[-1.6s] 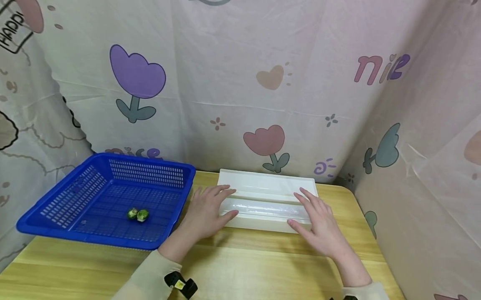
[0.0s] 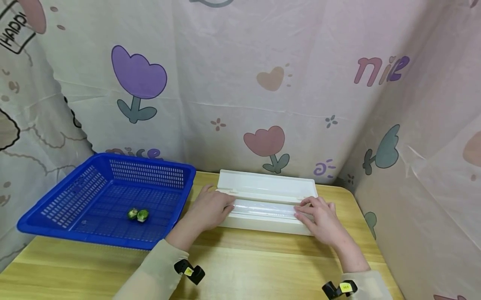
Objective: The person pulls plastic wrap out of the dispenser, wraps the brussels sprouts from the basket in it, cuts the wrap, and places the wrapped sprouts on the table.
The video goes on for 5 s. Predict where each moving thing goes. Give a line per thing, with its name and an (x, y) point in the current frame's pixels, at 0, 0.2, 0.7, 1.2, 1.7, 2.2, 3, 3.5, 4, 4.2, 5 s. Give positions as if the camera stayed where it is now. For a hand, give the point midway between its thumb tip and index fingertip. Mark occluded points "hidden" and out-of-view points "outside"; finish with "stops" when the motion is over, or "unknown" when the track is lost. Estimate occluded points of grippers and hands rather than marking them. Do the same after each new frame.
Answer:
clear plastic wrap: (265, 209) (265, 209) (264, 208) (266, 205) (267, 204) (269, 200) (272, 194) (273, 191) (273, 187) (273, 185) (276, 176)
left hand: (228, 210) (229, 208) (228, 203) (227, 197) (226, 196) (226, 190) (227, 177) (227, 170) (226, 164) (226, 161) (227, 144)
right hand: (292, 214) (291, 214) (292, 212) (296, 212) (302, 208) (305, 199) (312, 188) (316, 182) (319, 175) (320, 171) (330, 155)

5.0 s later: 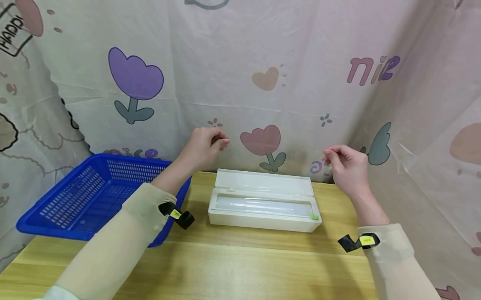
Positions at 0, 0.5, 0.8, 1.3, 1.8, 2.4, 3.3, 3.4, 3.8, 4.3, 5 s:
clear plastic wrap: (271, 174) (272, 168) (273, 165) (274, 158) (277, 154) (278, 157) (272, 224) (270, 233) (263, 251) (260, 257) (257, 260)
left hand: (223, 143) (225, 130) (225, 122) (226, 110) (227, 99) (226, 104) (207, 233) (205, 250) (197, 284) (194, 297) outside
right hand: (323, 153) (329, 141) (333, 133) (340, 121) (348, 113) (356, 121) (346, 254) (340, 267) outside outside outside

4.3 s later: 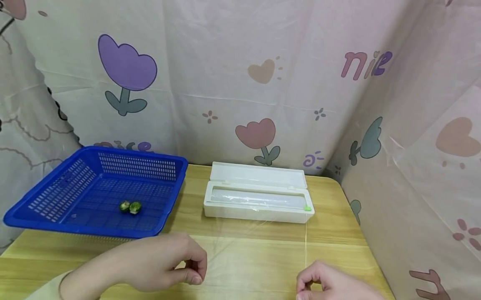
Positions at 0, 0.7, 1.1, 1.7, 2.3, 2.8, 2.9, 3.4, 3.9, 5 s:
left hand: (191, 288) (190, 294) outside outside (208, 297) (207, 294) (208, 290) (193, 239) (153, 188) (133, 196)
right hand: outside (283, 299) outside outside (286, 299) (287, 297) stops

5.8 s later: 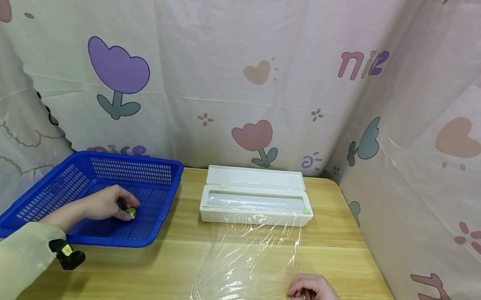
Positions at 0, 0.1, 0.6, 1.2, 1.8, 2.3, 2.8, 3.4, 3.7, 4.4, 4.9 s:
green brussels sprout: (131, 212) (132, 212) (135, 198) (150, 191) (192, 218) (223, 235) (243, 249) (253, 266) (255, 281) (254, 289) (253, 288)
left hand: (127, 215) (128, 215) (133, 197) (145, 192) (189, 220) (222, 239) (243, 254) (254, 275) (256, 291) outside outside

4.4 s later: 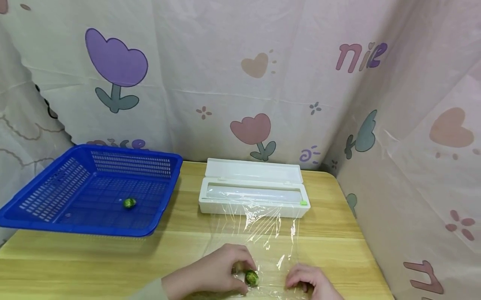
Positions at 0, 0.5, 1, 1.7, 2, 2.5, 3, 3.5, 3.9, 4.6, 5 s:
clear plastic wrap: (254, 247) (252, 250) (252, 244) (251, 237) (250, 237) (250, 236) (250, 235) (251, 231) (251, 230) (250, 226) (250, 224)
green brussels sprout: (252, 277) (251, 277) (251, 277) (251, 264) (248, 262) (248, 260) (249, 260) (248, 259) (250, 255) (248, 251) (250, 247)
left hand: (246, 288) outside (207, 286) (208, 265) (205, 263) (202, 259) (219, 251) (245, 263) (246, 259) (244, 257) (244, 251)
right hand: (284, 299) (283, 299) (282, 286) (281, 265) (284, 261) (286, 261) (276, 252) (245, 264) (245, 262) (243, 258) (242, 251)

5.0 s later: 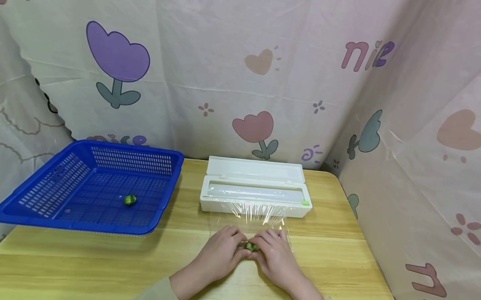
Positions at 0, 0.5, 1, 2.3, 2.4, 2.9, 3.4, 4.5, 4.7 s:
clear plastic wrap: (252, 223) (251, 221) (252, 220) (252, 214) stops
green brussels sprout: (251, 247) (247, 244) (249, 240) (251, 226) stops
left hand: (245, 251) (246, 250) (245, 243) (245, 230) (245, 229) (246, 225) (246, 221) (244, 226) (243, 225)
right hand: (243, 251) (244, 244) (244, 246) (246, 230) (248, 228) (246, 225) (247, 222) (249, 228) (252, 226)

